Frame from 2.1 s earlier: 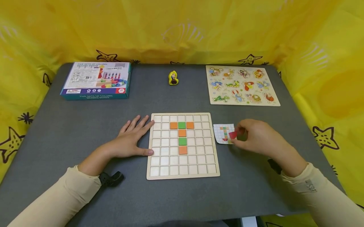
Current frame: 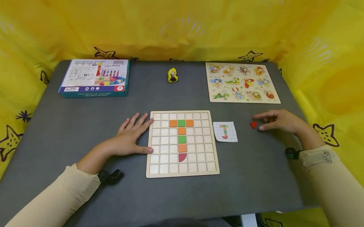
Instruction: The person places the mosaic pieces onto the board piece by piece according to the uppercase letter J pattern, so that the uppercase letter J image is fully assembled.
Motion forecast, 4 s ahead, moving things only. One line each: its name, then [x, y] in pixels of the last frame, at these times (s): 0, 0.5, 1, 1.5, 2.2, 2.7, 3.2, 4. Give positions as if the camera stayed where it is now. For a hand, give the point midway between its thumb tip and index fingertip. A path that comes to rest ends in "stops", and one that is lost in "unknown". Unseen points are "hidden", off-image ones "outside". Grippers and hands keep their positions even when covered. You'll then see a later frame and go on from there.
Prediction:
red quarter-circle mosaic piece: [254, 125] [251, 125] [248, 124] [184, 148] [174, 156] stops
right hand: [256, 123] [253, 126] [249, 126] [185, 151] [175, 160] [175, 161] [175, 160] [183, 154]

